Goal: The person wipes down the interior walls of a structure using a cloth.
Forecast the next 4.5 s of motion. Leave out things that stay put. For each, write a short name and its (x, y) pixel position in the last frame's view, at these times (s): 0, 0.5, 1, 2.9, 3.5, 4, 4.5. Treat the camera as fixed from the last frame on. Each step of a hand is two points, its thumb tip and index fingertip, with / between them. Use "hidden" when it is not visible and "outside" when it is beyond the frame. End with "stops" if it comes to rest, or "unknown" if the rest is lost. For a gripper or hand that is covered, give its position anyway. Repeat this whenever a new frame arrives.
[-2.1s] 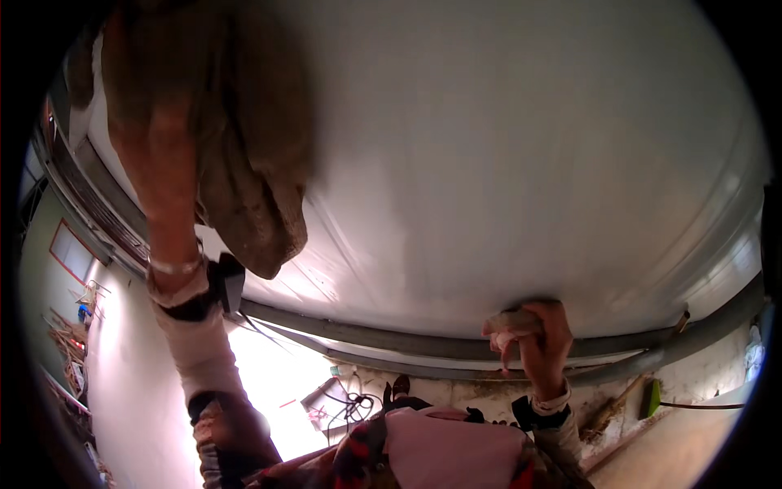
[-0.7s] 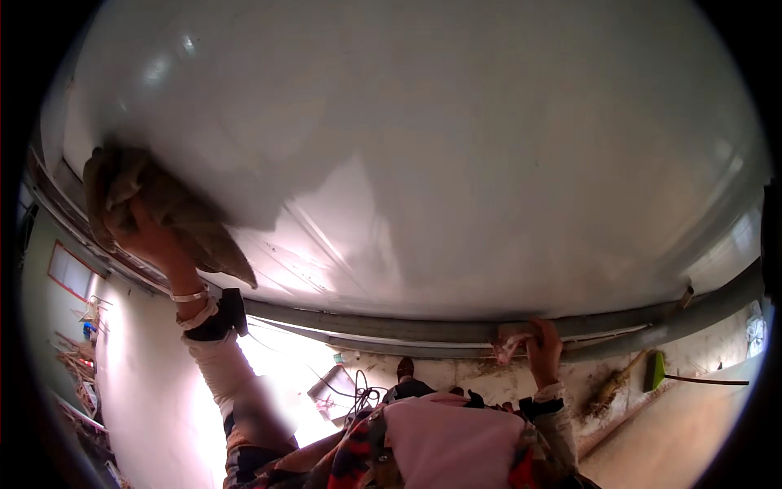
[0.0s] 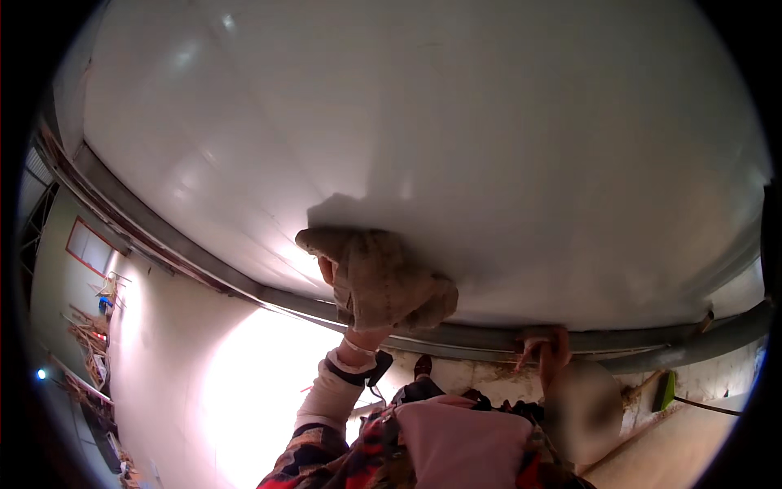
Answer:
large brown cloth: (379, 279) (167, 192) (181, 215) (308, 292) (341, 286) (163, 190) (125, 191)
left hand: (387, 274)/(368, 256) (152, 180)/(134, 170) (148, 199)/(139, 190) (283, 286)/(275, 277) (374, 290)/(343, 282) (144, 179)/(135, 172) (104, 171)/(93, 168)
right hand: (548, 341)/(546, 330) (549, 339)/(546, 325) (549, 341)/(550, 325) (541, 341)/(540, 326) (553, 337)/(547, 330) (557, 338)/(560, 328) (557, 338)/(569, 325)

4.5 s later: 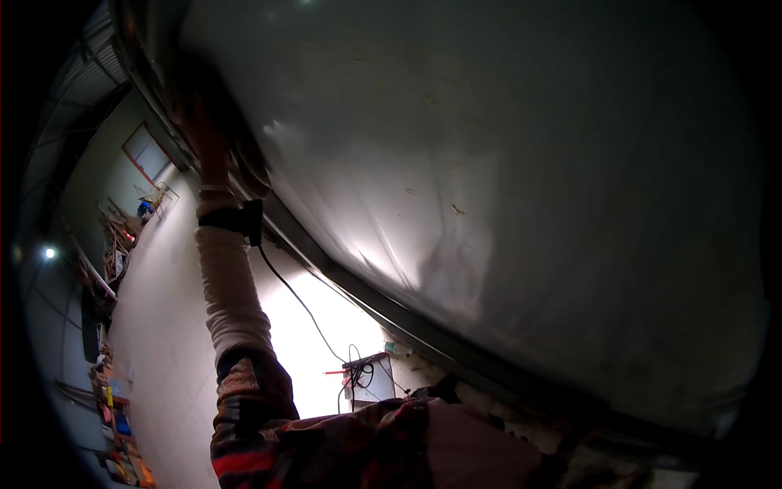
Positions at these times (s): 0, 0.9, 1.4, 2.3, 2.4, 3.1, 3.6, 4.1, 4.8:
large brown cloth: (222, 125) (384, 293) (470, 346) (469, 267) (488, 278) (637, 370) (648, 374) hidden hidden
small pink rag: hidden (575, 407) (569, 411) (570, 402) (573, 404) (579, 446) (591, 444) (624, 476) outside
left hand: (202, 96)/(188, 87) (371, 270)/(374, 258) (467, 332)/(478, 310) (497, 295)/(488, 275) (512, 307)/(507, 287) (639, 400)/(647, 370) (651, 393)/(670, 360) unknown
right hand: (589, 409)/(603, 400) (583, 406)/(582, 397) (586, 400)/(590, 392) (583, 411)/(586, 401) (584, 413)/(588, 403) (592, 449)/(595, 440) (603, 451)/(608, 441) (630, 482)/(635, 472) outside

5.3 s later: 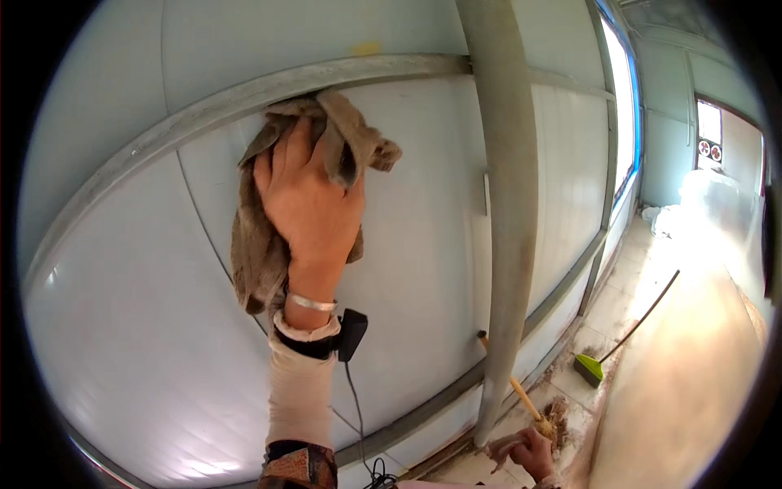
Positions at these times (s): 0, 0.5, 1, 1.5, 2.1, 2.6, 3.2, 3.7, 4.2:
large brown cloth: (299, 189) (355, 168) (384, 154) (412, 271) (457, 399) (534, 414) (576, 361) (583, 320) (570, 288)
small pink rag: (505, 447) (512, 455) (511, 464) (509, 471) (546, 474) (582, 362) (573, 328) (569, 287) (498, 329)
left hand: (350, 147)/(326, 121) (410, 137)/(395, 112) (453, 141)/(448, 118) (460, 270)/(463, 255) (449, 387)/(451, 376) (531, 406)/(539, 392) (566, 352)/(565, 343) (594, 320)/(573, 299) (513, 321)/(500, 325)
right hand: (517, 442)/(516, 437) (523, 452)/(524, 448) (521, 462)/(523, 458) (521, 469)/(526, 463) (561, 473)/(559, 465) (585, 379)/(593, 363) (591, 354)/(598, 321) (575, 356)/(578, 321) (561, 303)/(571, 277)

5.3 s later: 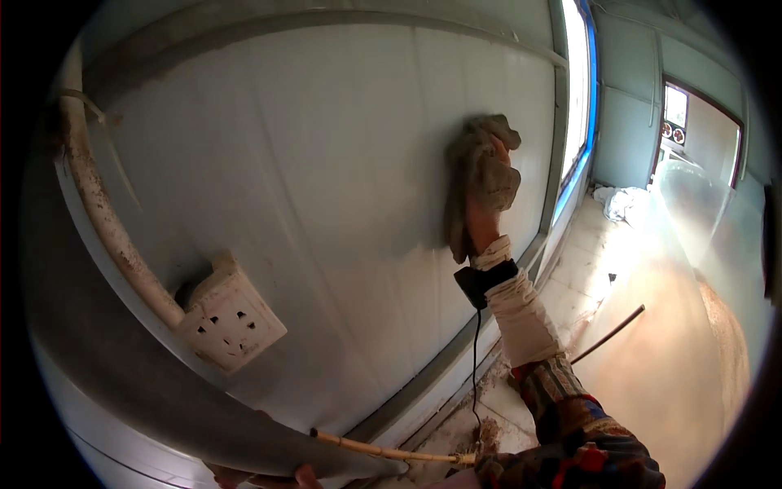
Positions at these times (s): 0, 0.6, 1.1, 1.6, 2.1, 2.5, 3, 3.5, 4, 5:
large brown cloth: (480, 177) (406, 136) (424, 116) (262, 163) (322, 261) (345, 315) (305, 189) (380, 334) (475, 290) (451, 336)
small pink rag: (230, 474) (231, 480) (235, 477) (239, 479) (235, 483) (231, 484) (227, 488) hidden hidden outside
left hand: (308, 457)/(241, 448) (308, 461)/(237, 456) (315, 466)/(239, 460) (316, 470)/(238, 462) (311, 471)/(229, 462) (304, 466)/(223, 454) (294, 470)/(221, 459) (290, 478)/(223, 479) (283, 481)/(227, 469) (279, 477)/(234, 454)
right hand: (474, 152)/(488, 131) (412, 134)/(422, 90) (412, 101)/(427, 62) (281, 175)/(225, 117) (363, 293)/(325, 276) (368, 336)/(361, 334) (310, 192)/(297, 142) (382, 352)/(387, 333) (492, 275)/(489, 263) (467, 317)/(472, 308)

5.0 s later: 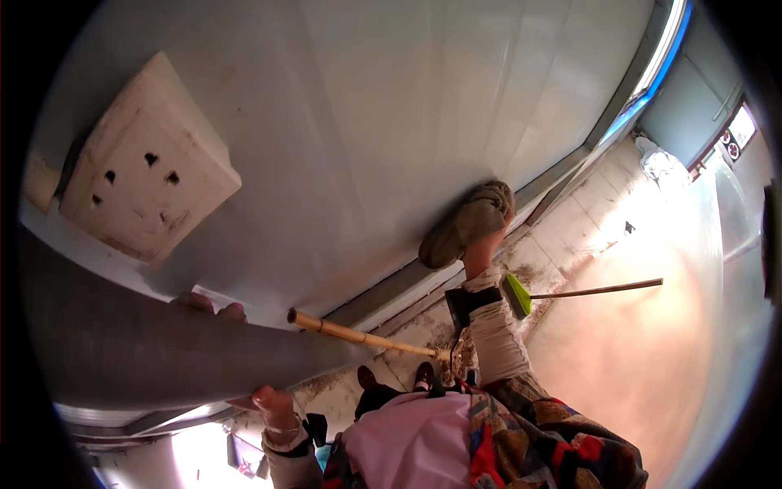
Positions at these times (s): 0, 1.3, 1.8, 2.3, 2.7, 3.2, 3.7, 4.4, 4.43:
large brown cloth: (468, 222) (545, 63) (525, 159) (443, 246) (373, 319) (441, 268) (414, 280) (462, 250) (465, 247)
left hand: (246, 383)/(200, 349) (252, 368)/(193, 335) (251, 359)/(192, 327) (242, 382)/(182, 339) (235, 388)/(186, 349) (241, 392)/(197, 357) (244, 385)/(194, 354) (243, 388)/(205, 351) (243, 387)/(204, 351)
right hand: (491, 206)/(499, 198) (566, 61)/(578, 36) (550, 151)/(549, 137) (445, 244)/(450, 230) (377, 323)/(357, 308) (446, 273)/(436, 259) (404, 301)/(395, 284) (459, 261)/(453, 244) (464, 257)/(460, 237)

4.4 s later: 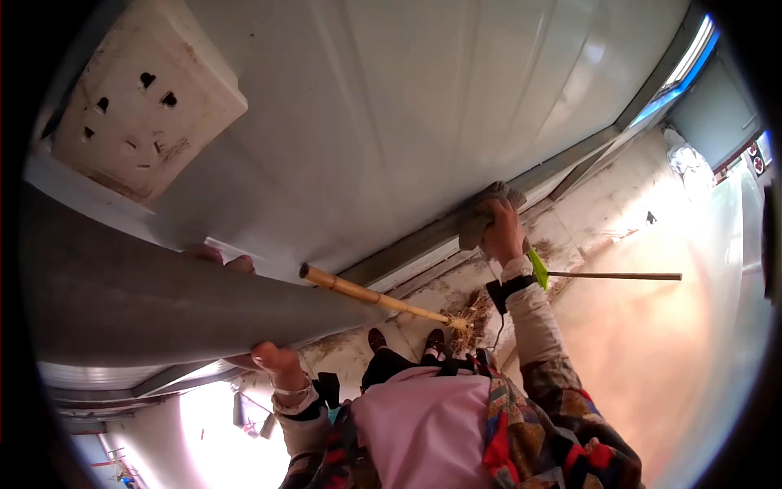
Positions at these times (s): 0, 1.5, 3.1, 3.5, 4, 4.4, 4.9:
large brown cloth: (489, 214) (473, 220) (528, 189) (500, 211) (577, 169) (523, 191) (539, 186)
left hand: (248, 344)/(210, 306) (265, 310)/(209, 297) (214, 314)/(187, 354) (216, 316)/(191, 356) (210, 322)/(191, 359) (206, 322)/(184, 363) (215, 316)/(185, 381)
right hand: (487, 224)/(484, 203) (470, 233)/(468, 215) (529, 204)/(525, 190) (504, 222)/(493, 206) (576, 163)/(577, 153) (519, 208)/(514, 191) (552, 179)/(551, 168)

